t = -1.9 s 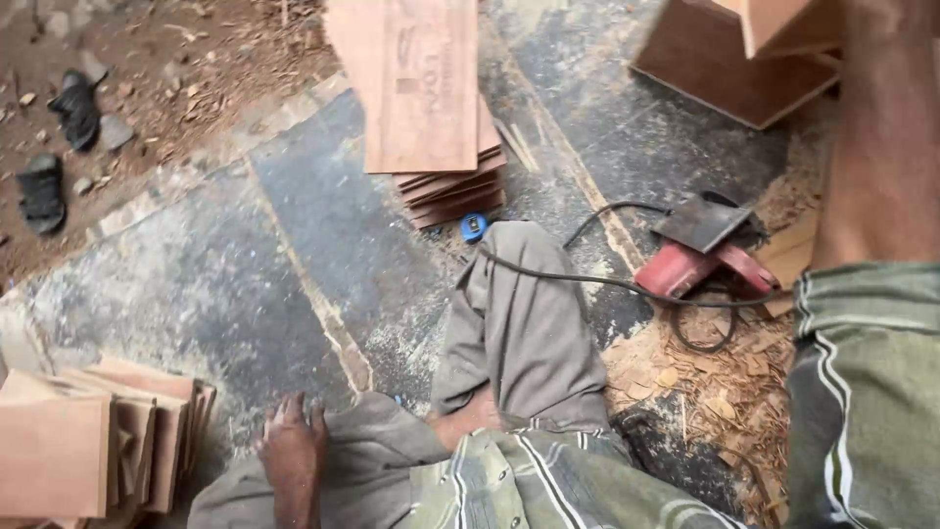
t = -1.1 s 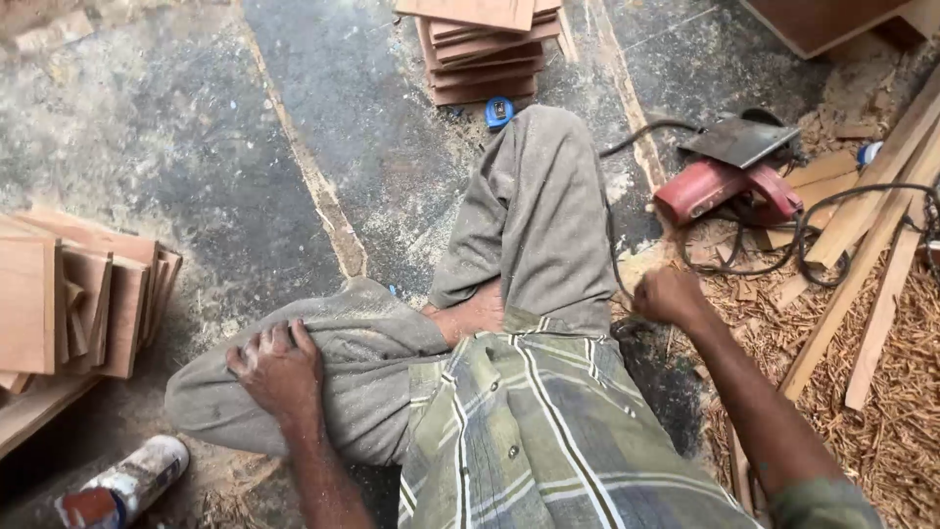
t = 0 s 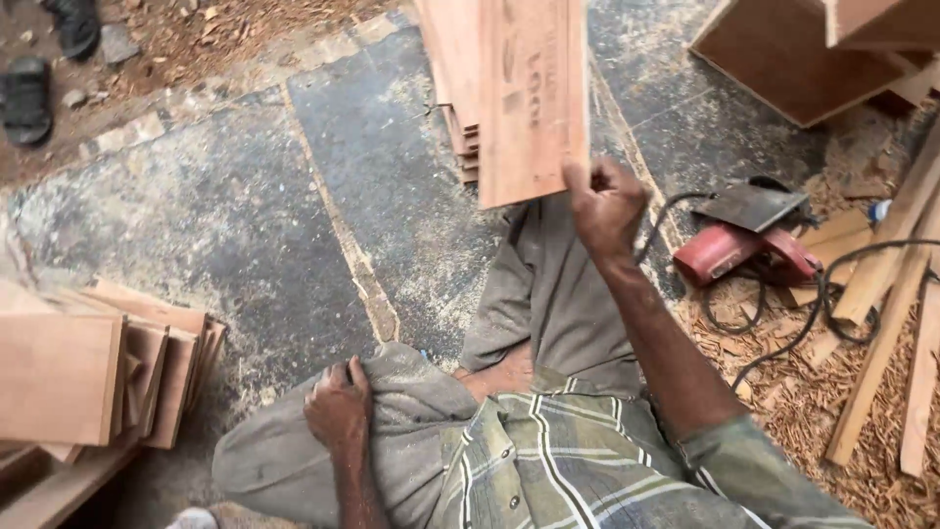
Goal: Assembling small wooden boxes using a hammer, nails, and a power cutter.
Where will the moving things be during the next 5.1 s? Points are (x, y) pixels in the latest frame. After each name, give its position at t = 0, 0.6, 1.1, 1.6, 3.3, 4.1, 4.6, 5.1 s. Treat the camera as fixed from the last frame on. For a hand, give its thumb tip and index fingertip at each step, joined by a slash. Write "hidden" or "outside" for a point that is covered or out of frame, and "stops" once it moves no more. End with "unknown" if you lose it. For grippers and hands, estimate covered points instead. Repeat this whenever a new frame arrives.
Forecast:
long plywood panel: (532, 96) (546, 119) (534, 107) (392, 332) (422, 291) (429, 248) (430, 239) (427, 234)
short plywood panel with edge strip: (56, 378) (56, 378) (56, 378) hidden hidden (202, 338) (254, 310) (303, 322)
left hand: (356, 360)/(346, 369) (359, 359)/(352, 367) (364, 360)/(358, 366) (433, 295)/(452, 257) unknown
right hand: (569, 158)/(581, 179) (570, 193)/(585, 203) (551, 80)/(563, 93) (471, 378)/(460, 378) (508, 282)/(516, 263) (513, 256)/(527, 244) (515, 251)/(524, 239) (511, 248)/(517, 237)

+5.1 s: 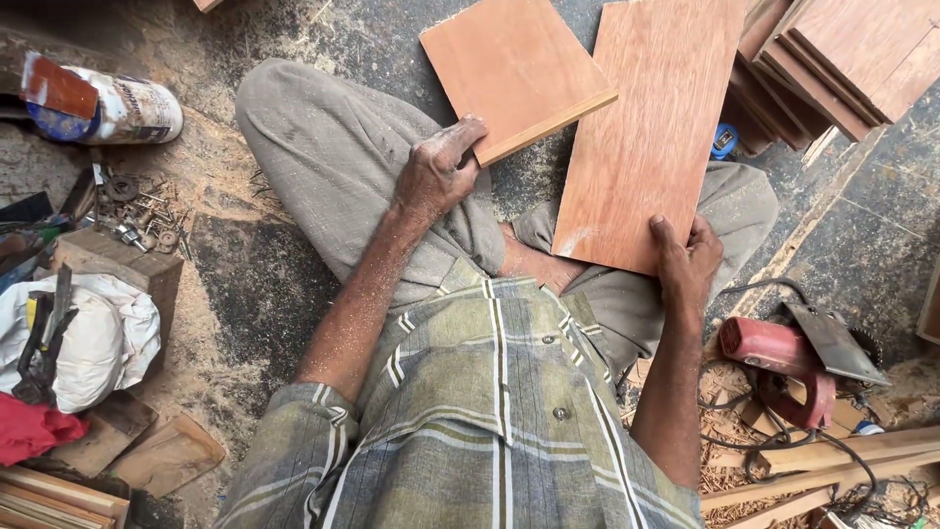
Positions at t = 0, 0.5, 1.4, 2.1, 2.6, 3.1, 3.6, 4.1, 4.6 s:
long plywood panel: (651, 132) (648, 134) (658, 133) (656, 105) (522, 84) stops
short plywood panel with edge strip: (517, 76) (517, 72) outside (498, 55) (549, 135) stops
thin steel nail: hidden hidden hidden hidden hidden hidden hidden (374, 79) (463, 94)
left hand: (470, 154)/(480, 126) (466, 151)/(475, 121) (428, 8)/outside (461, 79)/(442, 71) (232, 163)/(241, 161) (285, 189)/(292, 204) (260, 191)/(265, 198) (390, 75)/(398, 75) (547, 114)/(553, 113)
right hand: (659, 217)/(668, 214) (658, 220)/(668, 215) (666, 221)/(675, 216) (668, 209)/(671, 204) (578, 89)/(586, 99) (569, 200)/(576, 200) (587, 204)/(584, 205) (697, 369)/(691, 377) (651, 409)/(657, 412)

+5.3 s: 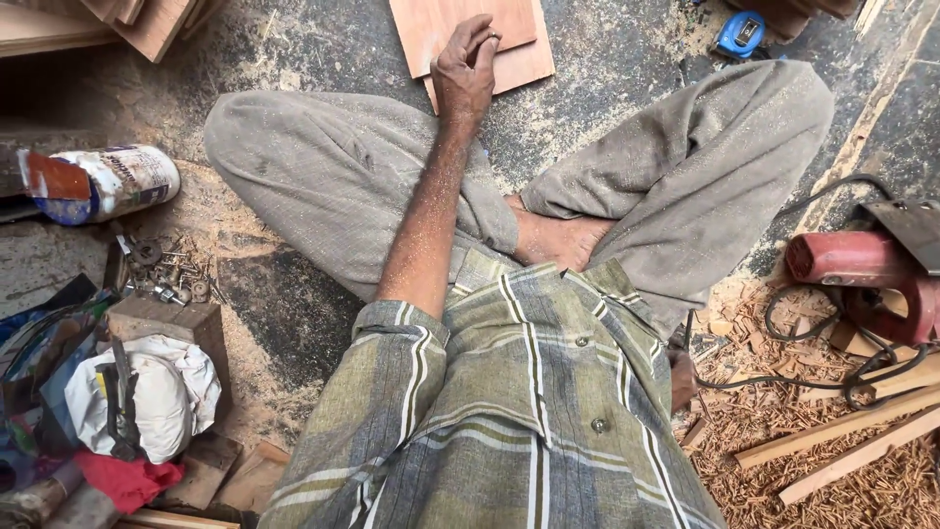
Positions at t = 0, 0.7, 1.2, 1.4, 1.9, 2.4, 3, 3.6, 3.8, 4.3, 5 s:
claw hammer: (684, 341) (694, 369) (641, 150) (561, 82) (524, 86) (527, 84) (597, 187) (556, 204) (544, 204) (537, 204) (558, 178)
left hand: (489, 41)/(484, 15) (486, 45)/(480, 18) (478, 44)/(474, 22) (480, 44)/(477, 25) (484, 43)/(478, 22) (487, 50)/(481, 30) (488, 48)/(483, 24) (253, 220)/(238, 211) (295, 227)/(285, 223) (267, 243)/(272, 241) (320, 43)/(316, 52)
right hand: (651, 359)/(658, 392) (678, 367)/(674, 377) (648, 177)/(635, 202) (584, 112)/(592, 122) (544, 109)/(558, 102) (545, 105)/(558, 102) (603, 175)/(599, 193) (586, 171)/(586, 190) (578, 169)/(579, 189) (579, 169)/(580, 187) (574, 159)/(581, 178)

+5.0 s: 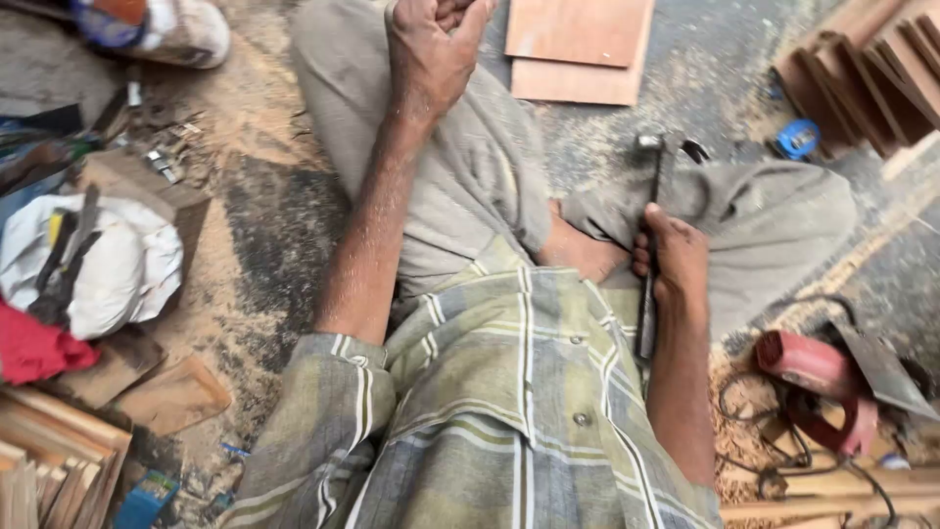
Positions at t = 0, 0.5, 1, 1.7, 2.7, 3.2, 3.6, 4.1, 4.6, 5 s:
long plywood panel: (576, 26) (576, 26) (576, 26) (576, 26) (576, 26) outside outside outside outside outside
short plywood panel with edge strip: (574, 82) (574, 82) (574, 82) (574, 82) (574, 82) (605, 56) (598, 16) (711, 44) (655, 68) (683, 61)
claw hammer: (655, 217) (669, 212) (670, 213) (609, 88) (727, 120) (735, 179) stops
thin steel nail: (605, 54) (605, 54) (605, 54) (605, 54) (605, 54) outside outside outside (794, 16) (783, 32)
thin steel nail: hidden (544, 41) (546, 45) (547, 44) (569, 34) outside outside outside outside outside
left hand: (488, 3)/(478, 9) (543, 46)/(543, 37) (547, 49)/(543, 42) (550, 47)/(545, 20) (538, 3)/outside outside unknown
right hand: (650, 207)/(649, 226) (654, 203)/(651, 221) (655, 204)/(652, 224) (597, 103)/(609, 119) (713, 138)/(719, 161) (646, 62)/(697, 57) (622, 15)/(662, 22) (723, 76)/(743, 49) (706, 91)/(718, 68) (789, 77)/(845, 45)

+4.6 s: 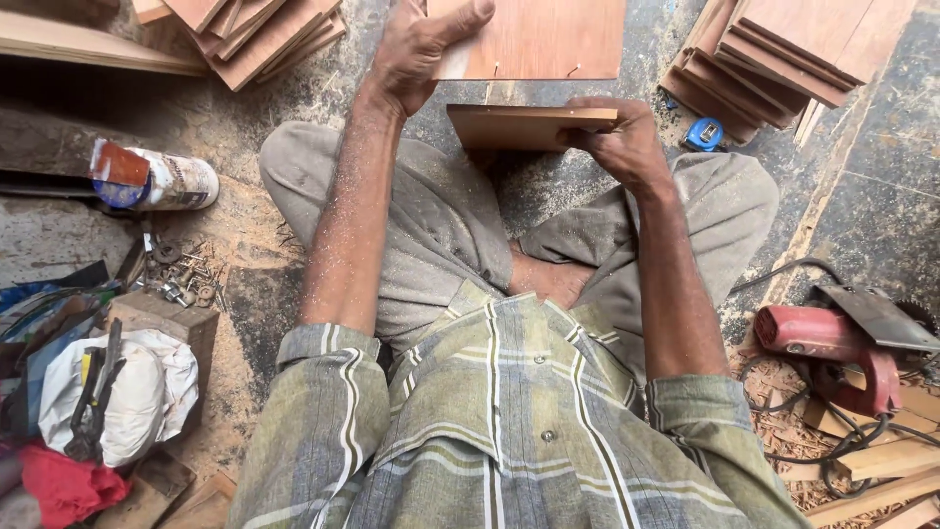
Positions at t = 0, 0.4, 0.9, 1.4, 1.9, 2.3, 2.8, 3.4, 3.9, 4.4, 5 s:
long plywood panel: (536, 32) (506, 43) (504, 49) (490, 53) (485, 61) (507, 52) (526, 47) (499, 41) (494, 43) (486, 41) (447, 47)
short plywood panel with edge strip: (526, 126) (511, 117) (508, 116) (507, 114) (503, 115) (512, 114) (520, 110) (512, 119) (515, 128) (510, 120) (498, 116)
claw hammer: (626, 194) (626, 194) (626, 194) (626, 194) (626, 194) (626, 194) (667, 165) (682, 107) (675, 106) (699, 79) (871, 99)
thin steel nail: (573, 69) (577, 78) (573, 81) (569, 74) (568, 76) (567, 75) (574, 68) (564, 80) (569, 95) (563, 86) (546, 81)
thin steel nail: (496, 69) (512, 75) (508, 79) (509, 76) (509, 77) (502, 82) (503, 73) (499, 84) (509, 96) (501, 88) (492, 84)
left hand: (480, 15)/(484, 7) (497, 27)/(497, 20) (491, 41)/(486, 31) (487, 42)/(488, 36) (492, 52)/(493, 48) (483, 55)/(481, 46) (487, 51)/(491, 45) (487, 49)/(485, 24) (491, 56)/(494, 29) (490, 54)/(492, 31) (479, 52)/(467, 6)
right hand: (562, 134)/(566, 113) (600, 109)/(625, 76) (613, 93)/(613, 87) (612, 76)/(612, 83) (615, 84)/(609, 82) (624, 141)/(644, 121) (645, 201)/(661, 204) (683, 137)/(690, 128) (675, 125)/(681, 123) (686, 117)/(698, 112) (789, 115)/(809, 84)

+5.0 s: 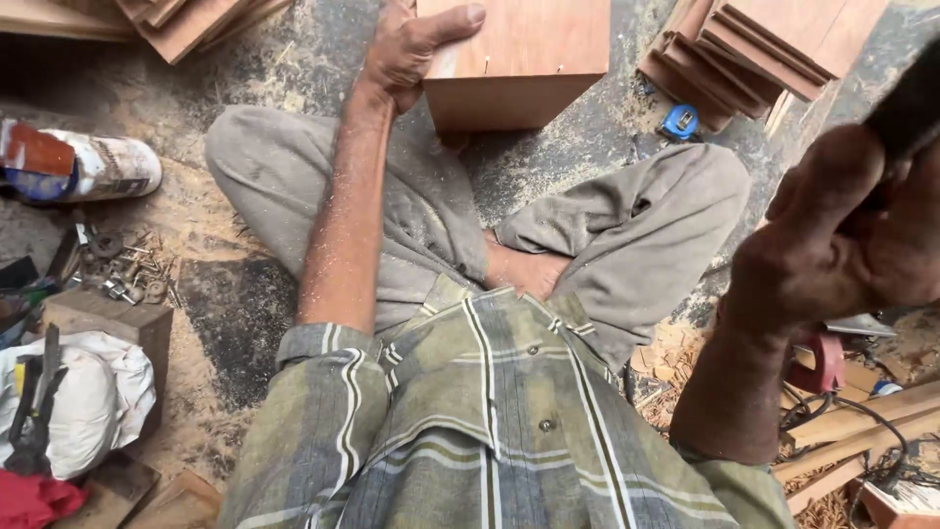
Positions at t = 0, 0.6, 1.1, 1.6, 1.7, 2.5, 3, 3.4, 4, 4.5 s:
long plywood panel: (521, 34) (529, 12) (540, 23) (543, 33) (540, 38) (519, 29) (512, 27) (503, 26) (501, 13) outside
short plywood panel with edge strip: (505, 103) (511, 107) (508, 101) (514, 106) (510, 107) (496, 91) (493, 95) (498, 121) (495, 100) (533, 80)
claw hammer: (906, 103) (644, 120) (616, 120) (663, 70) (679, 53) (652, 48) (720, 22) (585, 93) (658, 178) (659, 296)
thin steel nail: (486, 65) (496, 60) (503, 57) (507, 64) (506, 66) (483, 52) (479, 58) hidden hidden hidden
left hand: (477, 30)/outside (476, 30)/outside (498, 19)/(492, 13) (486, 23)/(469, 16) (483, 25)/(466, 17) (446, 72)/(483, 17) (461, 9)/(463, 4) (480, 24)/(470, 0) outside outside
right hand: (819, 115)/(842, 84) (651, 132)/(673, 121) (626, 148)/(634, 148) (723, 110)/(710, 124) (681, 103)/(676, 113) (652, 68)/(656, 39) (722, 64)/(730, 21) (603, 99)/(619, 92) (635, 200)/(642, 192) (627, 291)/(652, 297)

